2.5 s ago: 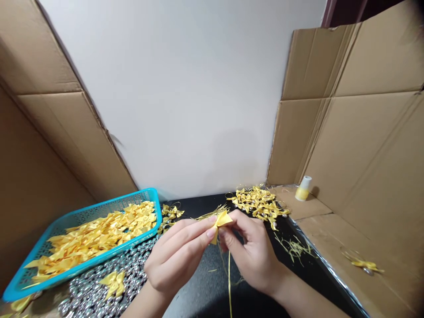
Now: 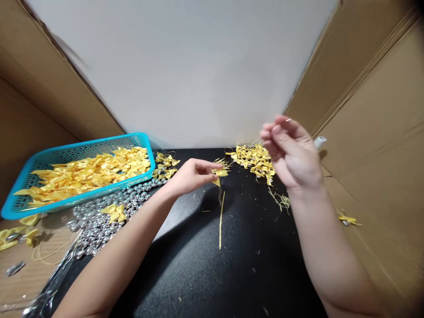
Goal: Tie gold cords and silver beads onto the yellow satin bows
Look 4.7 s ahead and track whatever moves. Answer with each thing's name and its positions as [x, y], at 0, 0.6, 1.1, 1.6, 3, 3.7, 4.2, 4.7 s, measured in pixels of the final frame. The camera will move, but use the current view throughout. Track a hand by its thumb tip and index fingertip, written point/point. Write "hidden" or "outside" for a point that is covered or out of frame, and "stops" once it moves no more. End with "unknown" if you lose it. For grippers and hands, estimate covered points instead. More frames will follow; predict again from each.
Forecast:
yellow satin bow: [219, 175] [231, 197] [229, 194] [216, 219] stops
silver bead: hidden hidden hidden [128, 245] [199, 188] [207, 190] [211, 192] [215, 192]
needle with gold thread: [255, 146] [291, 145] [265, 175] [247, 189] [231, 225] [235, 222] stops
left hand: [220, 178]/[224, 169] [225, 198]/[231, 195] [223, 195]/[229, 194] [192, 217]/[197, 201] [196, 187]/[202, 191] [203, 189]/[209, 198] [209, 191]/[211, 202] [211, 192]/[210, 202]
right hand: [272, 126]/[272, 121] [354, 98]/[356, 87] [291, 128]/[280, 132] [272, 151]/[268, 150] [210, 195]/[206, 186] [215, 202]/[215, 188] [216, 201]/[216, 186] [222, 203]/[218, 188]

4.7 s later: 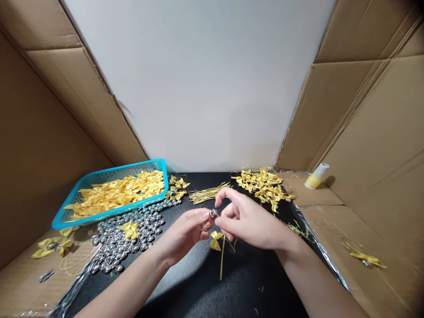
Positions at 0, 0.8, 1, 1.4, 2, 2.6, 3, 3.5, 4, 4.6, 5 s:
yellow satin bow: [216, 240] [216, 240] [216, 240] [216, 240] [216, 240] [216, 240] [216, 240] [216, 240] [241, 235] stops
silver bead: [214, 214] [224, 199] [225, 199] [229, 199] [229, 212] [228, 210] [224, 206] [235, 226] [238, 237] stops
needle with gold thread: [232, 245] [236, 228] [236, 227] [236, 221] [235, 208] [242, 226] [234, 221] [243, 205] [257, 205] [252, 201] [252, 202]
left hand: [212, 214]/[212, 224] [223, 198]/[228, 208] [224, 198]/[229, 210] [228, 197]/[233, 215] [229, 212]/[225, 244] [226, 209]/[222, 233] [227, 205]/[227, 214] [237, 227]/[238, 225] [242, 240]/[243, 238] [246, 248]/[240, 239] [240, 236]/[236, 239]
right hand: [221, 224]/[217, 210] [226, 190]/[228, 189] [227, 189]/[228, 189] [231, 188]/[234, 187] [236, 199]/[239, 198] [220, 202]/[231, 210] [216, 201]/[222, 205] [257, 159]/[258, 167] [279, 153]/[280, 158] [263, 161]/[263, 164] [259, 164]/[259, 167]

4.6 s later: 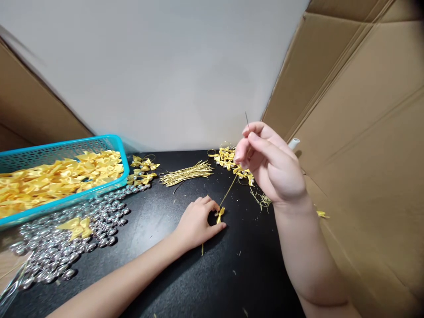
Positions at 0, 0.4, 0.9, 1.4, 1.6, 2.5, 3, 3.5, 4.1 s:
yellow satin bow: [221, 214] [223, 213] [223, 217] [224, 223] [226, 222] [220, 206] [212, 200] [187, 182] [156, 189]
needle with gold thread: [234, 180] [233, 181] [231, 180] [236, 178] [238, 178] [242, 179] [246, 172] [245, 161] [209, 205]
left hand: [225, 224]/[219, 216] [219, 213]/[215, 216] [226, 228]/[221, 214] [221, 228]/[220, 217] [221, 234]/[224, 231] [219, 201]/[213, 207] [213, 193]/[207, 200] [194, 176]/[189, 173] [197, 188]/[197, 181]
right hand: [248, 132]/[248, 136] [243, 135]/[243, 139] [237, 138]/[237, 142] [244, 132]/[244, 135] [246, 129]/[246, 133] [277, 122]/[280, 130] [284, 119]/[288, 127] [322, 112]/[325, 118] [211, 166]/[213, 179]

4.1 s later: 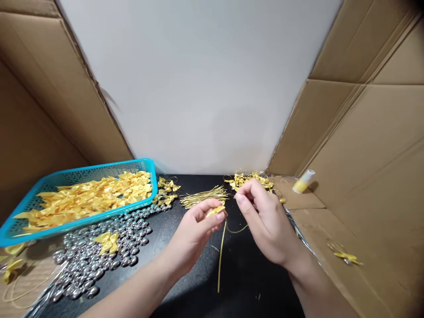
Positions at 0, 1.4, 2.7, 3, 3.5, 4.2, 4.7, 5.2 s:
yellow satin bow: [216, 211] [219, 209] [192, 201] [189, 182] [183, 183] [215, 205] [213, 226] [217, 217]
silver bead: hidden hidden [202, 253] [202, 249] [202, 242] [218, 247] [223, 270] [231, 247]
needle with gold thread: [238, 230] [216, 245] [210, 241] [195, 218] [198, 224] [218, 234] [222, 250] [229, 238]
left hand: [225, 213]/[223, 206] [216, 210]/[212, 208] [199, 197]/[196, 193] [188, 191]/[187, 177] [185, 184]/[189, 184] [212, 210]/[213, 205] [213, 210]/[213, 219] [212, 216]/[209, 231]
right hand: [240, 194]/[241, 206] [227, 215]/[239, 228] [212, 224]/[210, 237] [194, 238]/[196, 254] [214, 222]/[214, 235] [222, 216]/[221, 233] [220, 226]/[228, 240] [227, 223]/[232, 237]

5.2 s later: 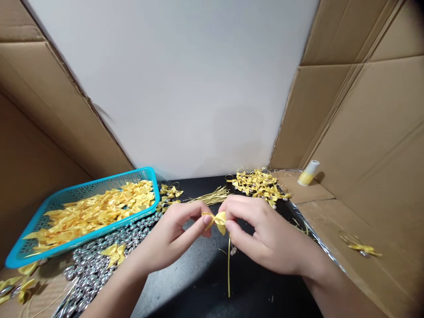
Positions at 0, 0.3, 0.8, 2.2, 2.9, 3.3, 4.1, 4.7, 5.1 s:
yellow satin bow: [217, 220] [217, 219] [216, 218] [212, 217] [217, 224] [218, 218] [209, 216] [213, 216] [218, 210]
silver bead: [233, 251] [226, 258] [231, 255] hidden hidden [225, 263] [217, 254] [219, 254] [210, 240]
needle with gold thread: [231, 242] [222, 239] hidden hidden hidden [221, 239] [215, 241] [214, 228] [214, 215]
left hand: [212, 220]/[211, 236] [209, 219]/[208, 231] [209, 218]/[206, 232] [205, 223]/[204, 236] [214, 236]/[216, 239] [208, 230]/[213, 236] [206, 225]/[210, 229] [206, 220]/[208, 225] [209, 215]/[212, 219]
right hand: [227, 226]/[233, 240] [226, 224]/[239, 237] [223, 221]/[237, 234] [220, 224]/[220, 242] [225, 233]/[217, 244] [231, 235]/[228, 239] [223, 228]/[212, 221] [211, 225]/[216, 219] [216, 205]/[213, 207]

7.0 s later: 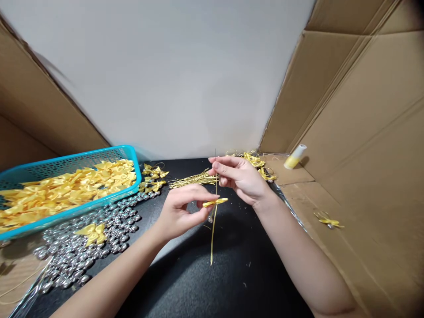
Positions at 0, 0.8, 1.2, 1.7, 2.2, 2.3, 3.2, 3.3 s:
yellow satin bow: [215, 202] [223, 211] [231, 223] [238, 237] [239, 233] [237, 227] [235, 230] [235, 232]
silver bead: [210, 219] [225, 221] [232, 229] [238, 241] [237, 233] [237, 229] hidden hidden
needle with gold thread: [216, 181] [225, 182] [231, 187] [235, 195] [234, 192] [235, 191] [242, 196] [242, 197]
left hand: [212, 205]/[221, 201] [221, 213]/[231, 211] [231, 224]/[238, 224] [239, 238]/[244, 239] [239, 231]/[240, 231] [238, 228]/[237, 226] [239, 236]/[243, 233] [239, 237]/[245, 234]
right hand: [210, 165]/[210, 161] [225, 150]/[229, 148] [232, 146]/[235, 146] [239, 147]/[241, 149] [240, 145]/[243, 146] [240, 144]/[243, 145] [250, 146]/[256, 149] [251, 146]/[257, 149]

